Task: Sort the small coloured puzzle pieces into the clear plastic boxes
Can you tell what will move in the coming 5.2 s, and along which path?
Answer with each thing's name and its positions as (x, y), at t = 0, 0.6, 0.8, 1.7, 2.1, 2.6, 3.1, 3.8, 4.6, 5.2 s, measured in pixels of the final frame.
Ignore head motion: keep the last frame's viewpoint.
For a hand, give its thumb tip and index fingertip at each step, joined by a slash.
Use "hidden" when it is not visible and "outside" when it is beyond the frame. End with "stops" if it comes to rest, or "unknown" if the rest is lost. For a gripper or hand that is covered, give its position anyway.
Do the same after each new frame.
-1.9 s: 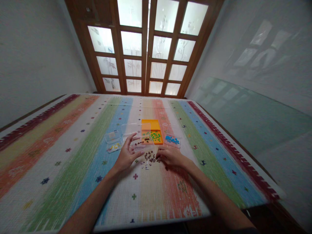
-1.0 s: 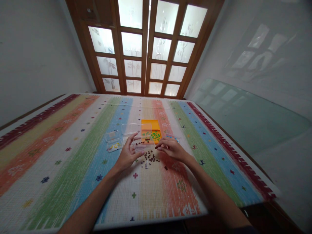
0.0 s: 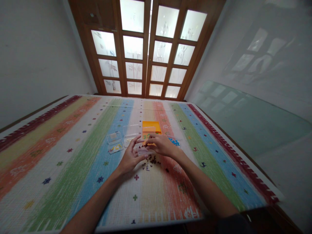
small brown puzzle piece: hidden hidden hidden (155, 158) (160, 148) (150, 145) (150, 145) hidden hidden hidden
small brown puzzle piece: (167, 170) (167, 170) (167, 170) (167, 170) (167, 170) (167, 170) (167, 170) (167, 170) (161, 163) (158, 163)
right hand: (148, 147)/(146, 146) (159, 144)/(157, 144) (161, 153)/(158, 152) (159, 158)/(154, 157) (162, 150)/(159, 149) (152, 146)/(150, 147) (152, 146)/(150, 146) (167, 164)/(165, 159) (163, 165)/(158, 164) (159, 163)/(158, 164)

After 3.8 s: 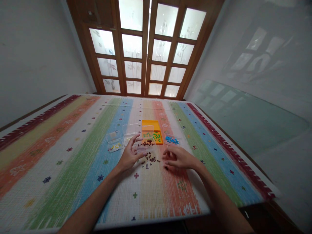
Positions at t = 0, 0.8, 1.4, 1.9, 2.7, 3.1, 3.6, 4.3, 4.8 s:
small brown puzzle piece: (166, 168) (160, 161) (158, 161) (158, 161) (142, 148) (141, 148) hidden hidden hidden
right hand: (166, 162)/(165, 157) (163, 163)/(157, 162) (159, 161)/(157, 162) (159, 161)/(158, 164) (144, 150)/(143, 151) (144, 151)/(142, 152) (148, 148)/(147, 149) (148, 149)/(143, 151) (151, 149)/(145, 152)

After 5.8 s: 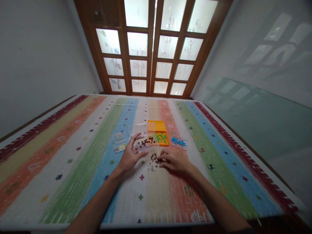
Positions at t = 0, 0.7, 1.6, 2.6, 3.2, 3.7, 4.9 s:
small brown puzzle piece: hidden (158, 162) (160, 158) (161, 159) (160, 159) (158, 161) (151, 147)
right hand: (160, 166)/(157, 162) (161, 163)/(159, 163) (165, 159)/(160, 158) (165, 161)/(162, 162) (164, 162)/(159, 162) (164, 163)/(159, 163) (155, 148)/(152, 149)

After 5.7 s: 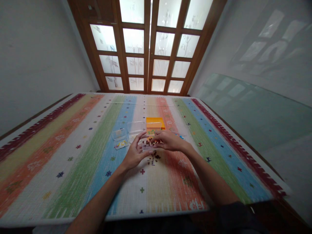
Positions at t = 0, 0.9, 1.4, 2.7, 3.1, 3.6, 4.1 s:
small brown puzzle piece: hidden hidden (158, 156) (158, 142) (152, 144) (153, 143) hidden
right hand: (155, 146)/(151, 145) (158, 143)/(157, 142) (160, 161)/(158, 156) (161, 143)/(157, 143) (157, 145)/(153, 147) (157, 146)/(153, 146) (164, 140)/(157, 142)

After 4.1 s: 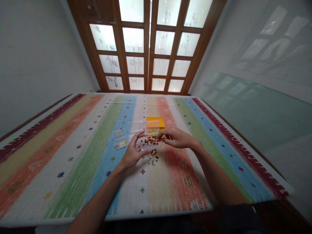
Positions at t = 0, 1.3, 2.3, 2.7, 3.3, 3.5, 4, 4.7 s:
small brown puzzle piece: hidden (157, 151) (156, 150) (159, 147) (149, 141) (146, 144) (147, 145) hidden
right hand: (164, 140)/(157, 142) (158, 153)/(155, 151) (158, 152)/(154, 153) (161, 149)/(159, 149) (151, 143)/(149, 145) (149, 146)/(147, 148) (150, 145)/(147, 148) (152, 145)/(150, 146)

